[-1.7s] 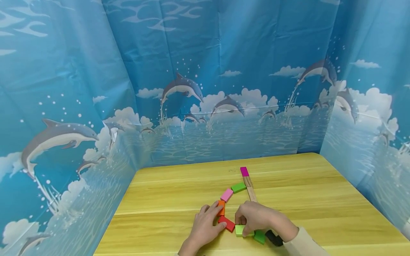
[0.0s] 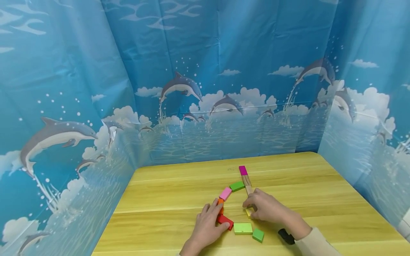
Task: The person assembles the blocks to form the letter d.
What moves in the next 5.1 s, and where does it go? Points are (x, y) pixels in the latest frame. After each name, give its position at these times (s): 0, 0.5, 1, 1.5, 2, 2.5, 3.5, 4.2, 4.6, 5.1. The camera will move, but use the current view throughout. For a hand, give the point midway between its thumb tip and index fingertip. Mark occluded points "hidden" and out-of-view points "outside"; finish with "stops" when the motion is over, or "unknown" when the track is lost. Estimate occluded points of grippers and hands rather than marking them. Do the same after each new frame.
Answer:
small yellow block: (249, 212) (249, 212) (250, 213) (252, 216) (253, 222) (255, 225) stops
left hand: (232, 212) (234, 212) (235, 212) (243, 228) (247, 238) stops
right hand: (253, 212) (253, 214) (253, 214) (256, 217) (257, 222) (258, 226) (257, 226) (256, 225) (258, 225) (264, 232)

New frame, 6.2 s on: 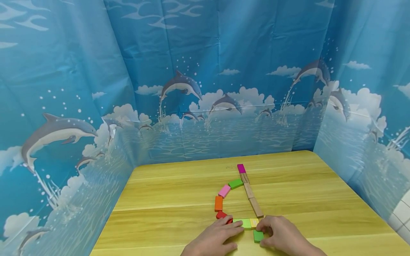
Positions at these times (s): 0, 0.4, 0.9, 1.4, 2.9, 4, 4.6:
small green square block: (259, 236) (258, 238) (257, 235) (261, 226) (262, 222) (260, 220) hidden
right hand: (265, 239) (264, 240) (263, 236) (265, 227) (268, 223) (265, 222) unknown

